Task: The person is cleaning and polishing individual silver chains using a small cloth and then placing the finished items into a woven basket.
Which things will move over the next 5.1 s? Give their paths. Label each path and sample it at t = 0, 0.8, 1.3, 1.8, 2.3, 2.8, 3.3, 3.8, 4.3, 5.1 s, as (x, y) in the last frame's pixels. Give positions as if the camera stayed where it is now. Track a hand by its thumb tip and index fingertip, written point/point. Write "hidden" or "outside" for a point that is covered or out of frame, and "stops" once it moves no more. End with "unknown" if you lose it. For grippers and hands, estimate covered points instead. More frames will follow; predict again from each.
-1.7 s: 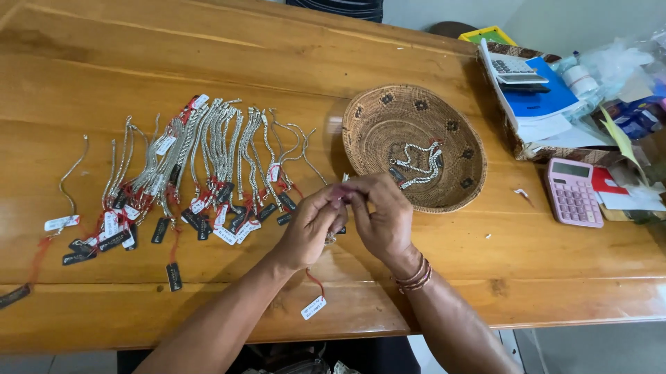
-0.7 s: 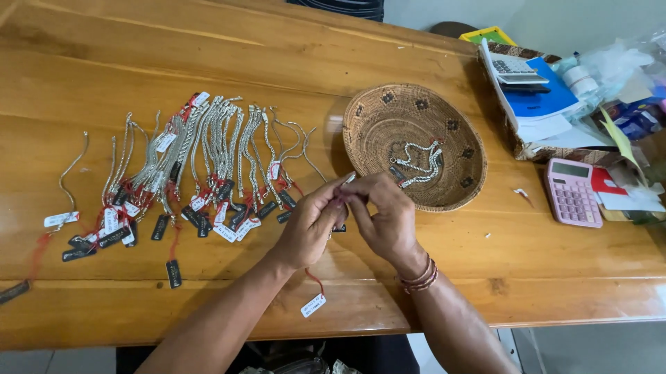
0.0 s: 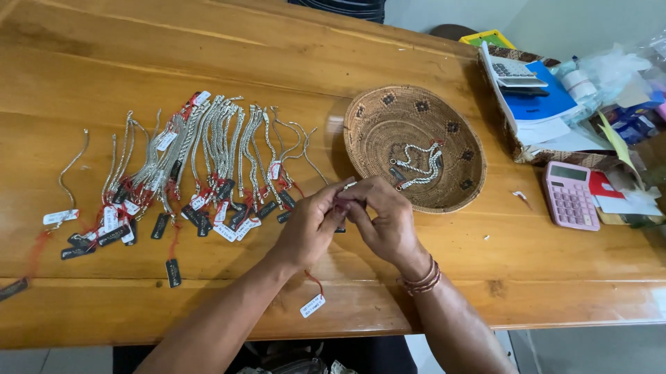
thick silver chain bracelet with white tag: (335, 213) (332, 204) (322, 223) (329, 228) (332, 235) (333, 231) (322, 229) (326, 229) (334, 222) (335, 236)
small maroon polishing cloth: (341, 205) (344, 203) (350, 201) (342, 197) (328, 204) (333, 197) (351, 187) (330, 201) (326, 217) (328, 231)
left hand: (344, 205)/(357, 183) (339, 203)/(337, 155) (331, 192)/(339, 163) (333, 183)/(339, 199) (322, 181)/(332, 195) (324, 181)/(334, 197) (322, 180)/(330, 192) (327, 184)/(334, 186) (312, 169)/(320, 176) (336, 188)/(342, 195)
right hand: (347, 200)/(340, 193) (347, 196)/(343, 190) (353, 199)/(350, 194) (350, 190)/(348, 185) (333, 200)/(327, 202) (335, 197)/(328, 200) (358, 185)/(359, 194) (339, 197)/(335, 198) (332, 208)/(327, 216) (337, 225)/(331, 237)

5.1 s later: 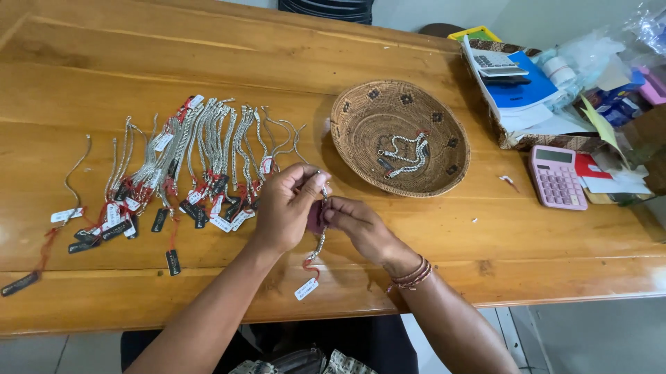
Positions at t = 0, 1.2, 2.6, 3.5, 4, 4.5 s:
thick silver chain bracelet with white tag: (323, 220) (334, 248) (335, 257) (334, 250) (325, 242) (322, 241)
small maroon polishing cloth: (316, 216) (335, 250) hidden (346, 237) (329, 274) (322, 271)
left hand: (321, 174)/(327, 181) (343, 219)/(345, 230) (352, 237)/(338, 247) (344, 221)/(341, 224) (324, 193)/(343, 201) (317, 173)/(339, 184)
right hand: (325, 211)/(319, 222) (342, 244)/(327, 258) (339, 255)/(318, 231) (346, 237)/(325, 240) (331, 255)/(320, 273) (327, 253)/(311, 267)

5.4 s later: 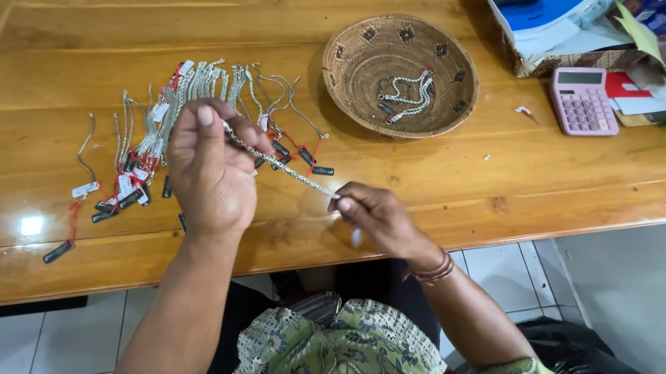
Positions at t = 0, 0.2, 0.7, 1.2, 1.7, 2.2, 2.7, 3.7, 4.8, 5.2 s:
thick silver chain bracelet with white tag: (283, 167) (271, 164) (326, 145) (296, 201) (297, 218) (315, 242) (333, 225) (340, 254) (329, 250) (328, 251)
small maroon polishing cloth: (337, 204) (356, 206) (347, 178) (321, 257) (372, 225) (318, 225) (347, 217) (343, 241) (332, 247) (336, 235)
left hand: (210, 111)/(228, 120) (183, 125)/(208, 124) (266, 157)/(290, 154) (267, 160)/(296, 140) (274, 182)/(313, 155) (284, 213)/(331, 183) (321, 231)/(347, 208) (338, 277)/(348, 206) (317, 218)/(335, 216) (317, 216)/(329, 208)
right hand: (340, 204)/(331, 211) (359, 195)/(341, 202) (350, 159)/(320, 148) (323, 253)/(307, 236) (384, 228)/(379, 221) (318, 225)/(325, 210) (343, 218)/(349, 232) (345, 238)/(342, 251) (337, 240)/(335, 258) (343, 225)/(337, 250)

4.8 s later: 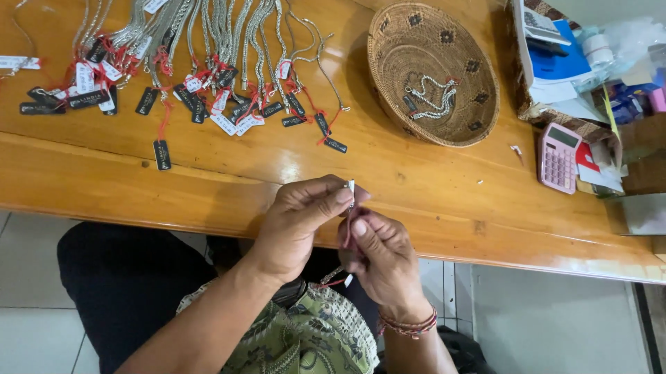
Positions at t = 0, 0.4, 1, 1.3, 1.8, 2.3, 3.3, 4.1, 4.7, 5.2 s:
thick silver chain bracelet with white tag: (349, 234) (346, 234) (344, 211) (341, 206) (342, 205) (338, 207) (330, 197) (338, 200) (330, 191) (311, 189)
small maroon polishing cloth: (350, 231) (355, 219) (335, 239) (346, 235) (339, 230) (341, 229) (329, 246) (335, 248) (337, 248) (326, 265)
left hand: (350, 196)/(365, 199) (350, 194)/(361, 188) (340, 159)/(354, 156) (332, 157)/(347, 156) (336, 148)/(348, 145) (334, 146)/(349, 141) (322, 133)/(335, 127) (332, 137)/(347, 132) (313, 118)/(329, 115) (290, 101)/(308, 102)
right hand: (357, 225)/(350, 244) (367, 211)/(351, 235) (342, 231)/(327, 233) (368, 227)/(328, 212) (342, 238)/(332, 231) (342, 235)/(328, 224) (330, 249)/(318, 228) (337, 242)/(328, 254) (342, 243)/(329, 257) (321, 264)/(308, 258)

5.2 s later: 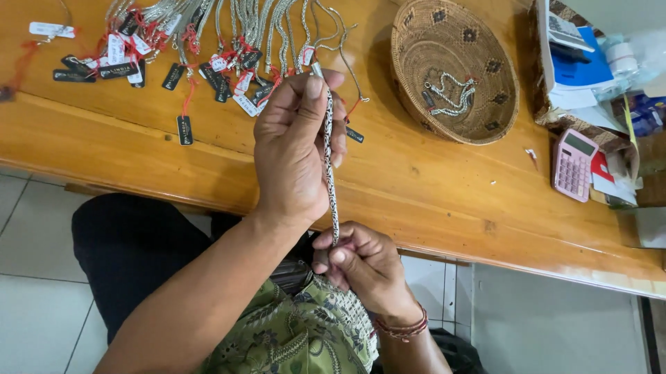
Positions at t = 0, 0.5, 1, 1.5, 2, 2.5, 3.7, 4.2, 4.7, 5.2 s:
thick silver chain bracelet with white tag: (330, 175) (333, 183) (336, 188) (341, 191) (346, 189) (347, 188) (361, 172) (384, 214) (372, 212) (375, 206)
small maroon polishing cloth: (337, 252) (338, 253) (335, 238) (349, 235) (341, 236) (350, 227) (362, 216) (379, 185) (364, 203) (385, 178)
left hand: (317, 84)/(335, 87) (323, 98)/(355, 99) (335, 87)/(364, 102) (349, 91)/(377, 106) (356, 88)/(391, 102) (352, 84)/(388, 107) (348, 106)/(391, 124) (388, 152)/(421, 167) (377, 151)/(418, 156) (379, 154)/(416, 144)
right hand: (333, 251)/(320, 244) (348, 238)/(335, 257) (334, 237)/(316, 240) (356, 234)/(341, 216) (343, 234)/(332, 245) (344, 234)/(324, 237) (353, 225)/(368, 207) (383, 184)/(379, 180) (368, 203)/(363, 194) (397, 173)/(395, 171)

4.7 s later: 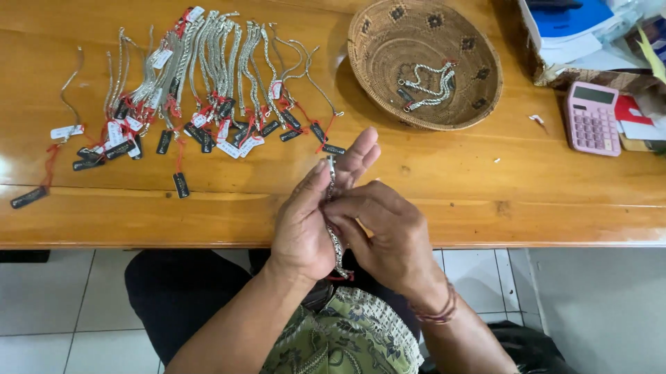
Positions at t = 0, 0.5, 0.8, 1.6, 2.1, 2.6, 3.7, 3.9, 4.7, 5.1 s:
thick silver chain bracelet with white tag: (333, 223) (340, 216) (340, 214) (339, 216) (333, 198) (322, 182) (334, 198) (329, 200) (328, 210) (351, 222)
small maroon polishing cloth: (329, 216) (342, 189) (339, 194) (334, 199) (337, 243) (336, 223) (383, 201) (377, 197) (415, 179) (358, 213)
left hand: (326, 167)/(364, 163) (332, 169)/(367, 151) (332, 163)/(369, 144) (331, 165)/(372, 139) (323, 157)/(352, 158) (309, 138)/(339, 152) (375, 189)/(371, 190) (370, 185)/(366, 190) (332, 165)/(348, 155) (351, 176)/(374, 169)
right hand: (332, 215)/(326, 209) (353, 182)/(349, 180) (349, 193)/(348, 195) (350, 202)/(333, 204) (344, 245)/(335, 249) (350, 226)/(341, 225) (408, 183)/(393, 177) (382, 195)/(384, 187) (434, 186)/(430, 185) (345, 218)/(353, 203)

